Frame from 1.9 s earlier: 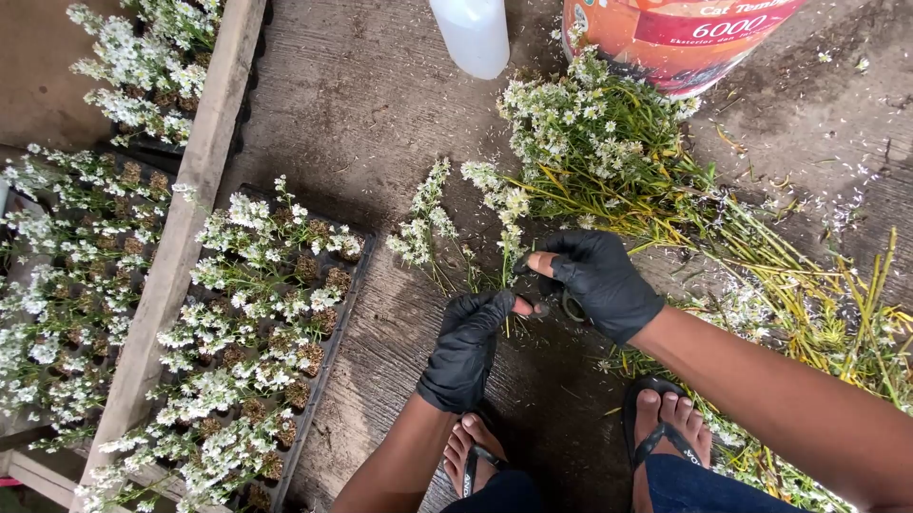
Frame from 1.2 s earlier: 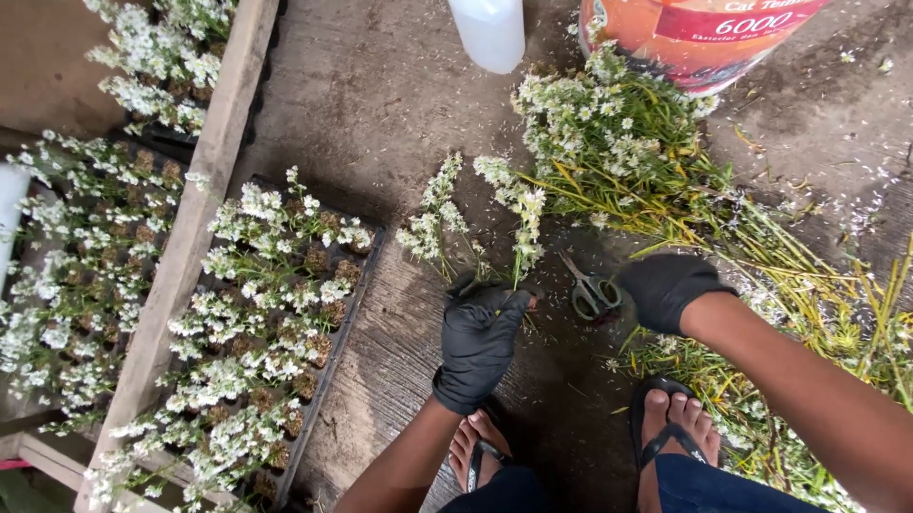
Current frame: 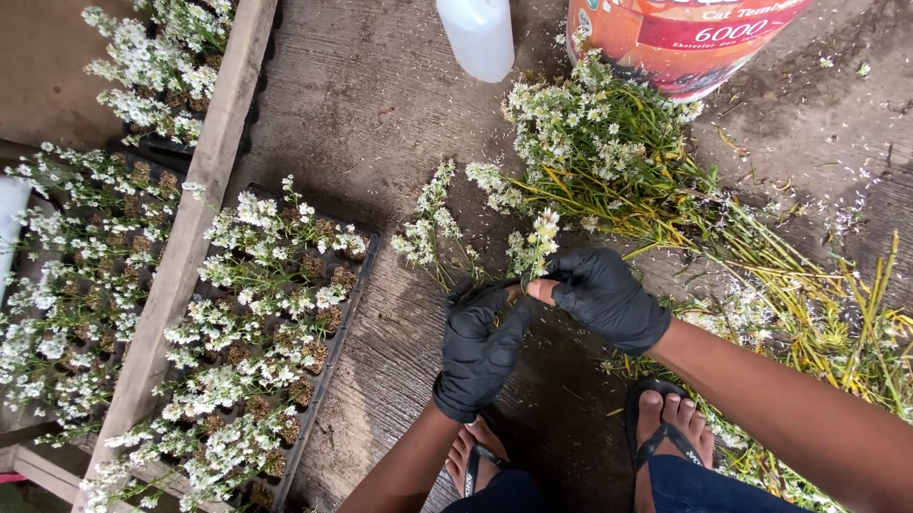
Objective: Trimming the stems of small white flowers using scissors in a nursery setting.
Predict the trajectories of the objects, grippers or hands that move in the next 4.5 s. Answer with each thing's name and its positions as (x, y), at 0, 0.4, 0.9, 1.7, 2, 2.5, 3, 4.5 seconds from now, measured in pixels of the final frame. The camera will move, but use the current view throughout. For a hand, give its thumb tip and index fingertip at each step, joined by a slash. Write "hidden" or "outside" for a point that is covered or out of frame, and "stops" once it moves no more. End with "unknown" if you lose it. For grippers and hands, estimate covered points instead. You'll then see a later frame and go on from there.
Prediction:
small bunch of white flower sprigs: (539, 252) (546, 257) (539, 285) (529, 300) (524, 297) (513, 290) stops
left hand: (540, 307)/(535, 288) (529, 304)/(531, 291) (510, 279)/(521, 251) (530, 308)/(524, 268) (529, 300)/(512, 264) (510, 285)/(495, 257) (521, 287)/(501, 248) (506, 284)/(498, 260)
right hand: (538, 285)/(540, 278) (540, 282)/(544, 282) (537, 320)/(534, 312) (538, 328)/(523, 324) (542, 326)/(528, 320) (583, 315)/(591, 289) (587, 314)/(602, 292) (608, 318)/(594, 285)

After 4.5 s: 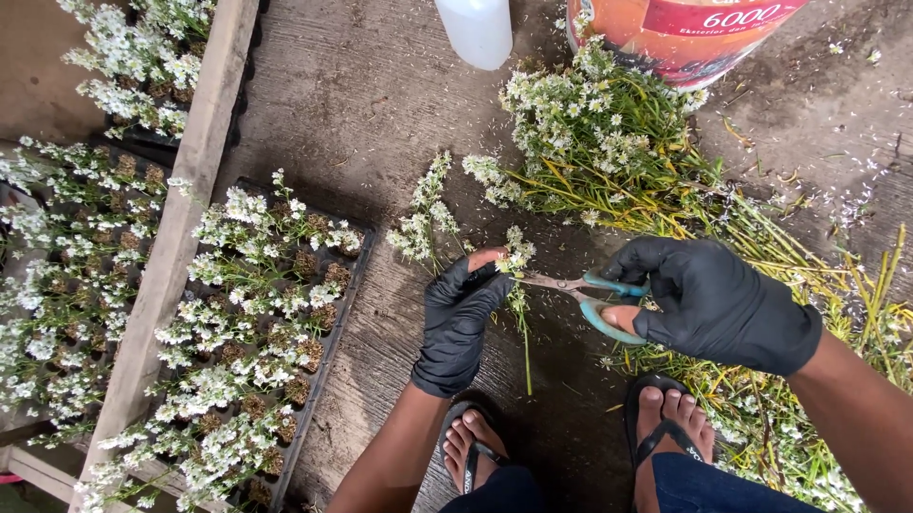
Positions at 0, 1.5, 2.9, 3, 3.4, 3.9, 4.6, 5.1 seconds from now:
teal-handled scissors: (582, 291) (586, 289) (595, 260) (604, 252) (588, 283) stops
right hand: (615, 315)/(600, 281) (608, 304)/(604, 299) (596, 286)/(598, 258) (624, 284)/(620, 244) (617, 307)/(605, 265) stops

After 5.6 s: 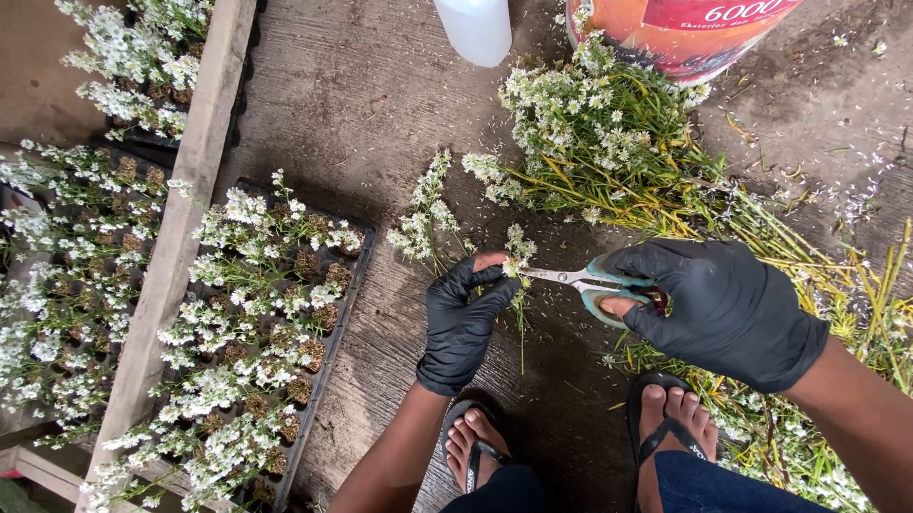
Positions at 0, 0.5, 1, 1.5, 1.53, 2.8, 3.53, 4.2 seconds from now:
teal-handled scissors: (585, 282) (604, 238) (601, 286) stops
small bunch of white flower sprigs: (516, 284) (522, 287) (523, 286) (517, 282) (517, 283) (513, 267) (513, 267) (516, 258)
left hand: (518, 283)/(508, 259) (523, 286)/(511, 256) (529, 288)/(511, 251) (521, 280)/(498, 243) (515, 282)/(491, 244) (532, 385)/(533, 368) (532, 373)/(532, 358) (516, 365)/(516, 349)
right hand: (609, 301)/(608, 262) (627, 268)/(622, 230) (616, 315)/(622, 294) (532, 343)/(536, 356) (535, 338)/(537, 349) (533, 213)/(532, 210) (526, 299)/(533, 301) (492, 299)/(503, 303)

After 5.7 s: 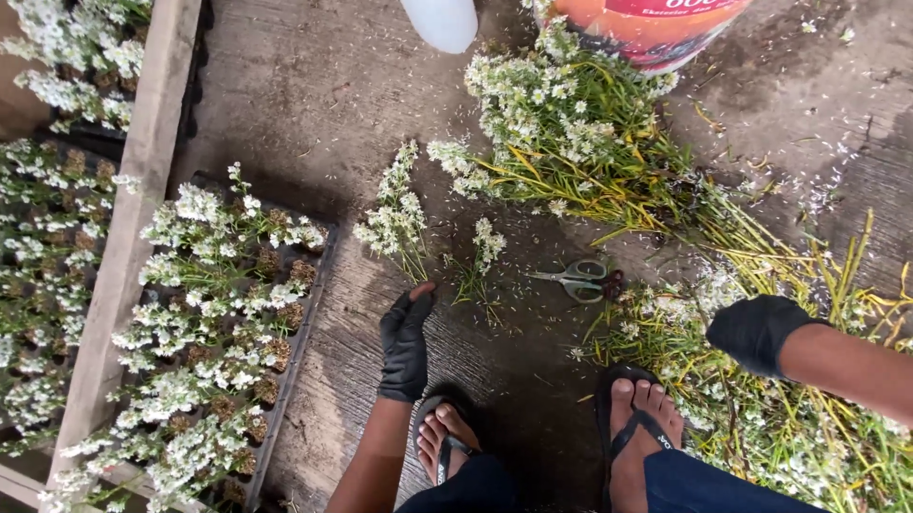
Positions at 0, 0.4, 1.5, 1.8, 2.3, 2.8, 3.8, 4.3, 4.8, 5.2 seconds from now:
small bunch of white flower sprigs: (482, 261) (481, 258) (457, 263) (463, 267) (474, 270) (476, 262) (446, 249) (457, 247) (422, 240) (409, 240)
left hand: (428, 298)/(431, 285) (486, 291)/(471, 281) (456, 286)/(457, 281) (466, 285)/(466, 282) (478, 295)/(473, 292) (479, 300)/(475, 296) (459, 280)/(454, 278) (476, 284)/(469, 279) (450, 285)/(439, 279) (439, 281)/(430, 275)
right hand: (750, 356)/(725, 346) (597, 325)/(598, 316) (471, 300)/(488, 313) (480, 299)/(490, 306) (487, 304)/(488, 302) (491, 308)/(492, 296) (551, 282)/(543, 282) (544, 307)/(535, 295) (650, 346)/(635, 338) (604, 351)/(591, 327)

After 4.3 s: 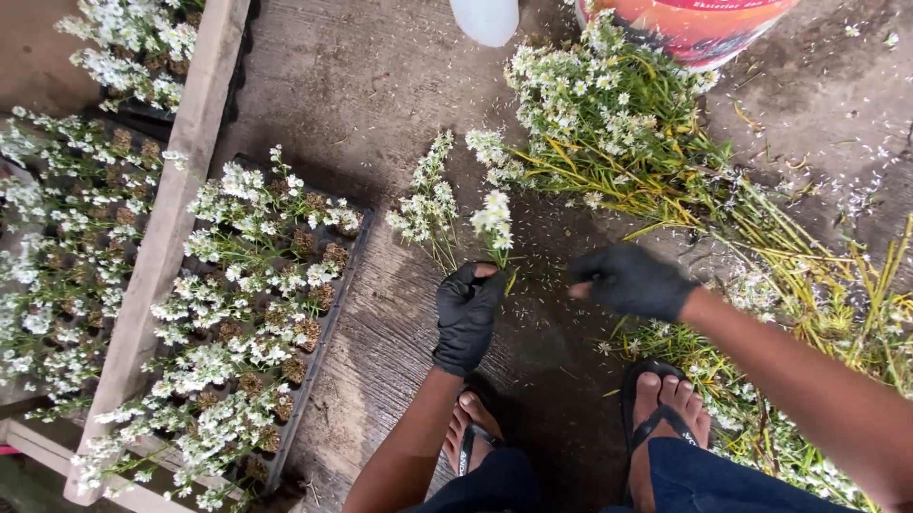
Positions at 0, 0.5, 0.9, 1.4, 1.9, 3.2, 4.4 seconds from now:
small bunch of white flower sprigs: (494, 232) (459, 225) (448, 222) (398, 237) (350, 255) (457, 207) (465, 230)
left hand: (508, 272)/(501, 267) (480, 273)/(471, 266) (471, 267)/(463, 261) (426, 274)/(413, 268) (387, 295)/(380, 290) (497, 267)/(483, 266) (499, 276)/(487, 275)
right hand: (575, 297)/(565, 286) (674, 347)/(659, 338) (626, 350)/(613, 326) (512, 292)/(513, 279) (488, 258)/(472, 225) (518, 282)/(508, 281) (515, 291)/(512, 300)

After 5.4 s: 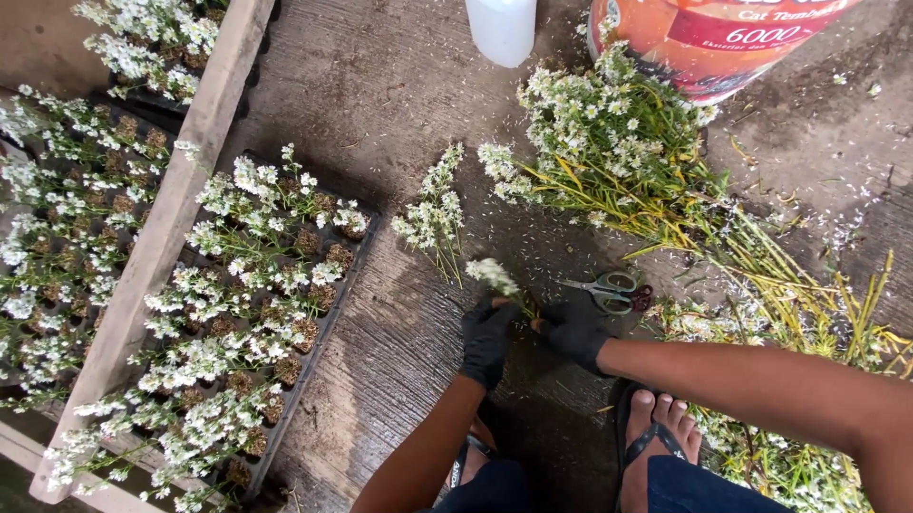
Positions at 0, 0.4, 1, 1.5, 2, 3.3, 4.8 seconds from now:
small bunch of white flower sprigs: (499, 282) (517, 275) (487, 271) (491, 250) (486, 252) (461, 261) (427, 247)
left hand: (518, 301)/(515, 300) (514, 303)/(511, 300) (515, 307)/(515, 306) (505, 295)/(505, 291) (511, 281)/(509, 277) (504, 270)/(504, 264) (473, 264)/(472, 257)
right hand: (533, 322)/(536, 317) (540, 308)/(544, 309) (507, 293)/(513, 293) (530, 280)/(526, 280) (521, 288)/(521, 290) (513, 281)/(512, 286) (543, 331)/(551, 327)

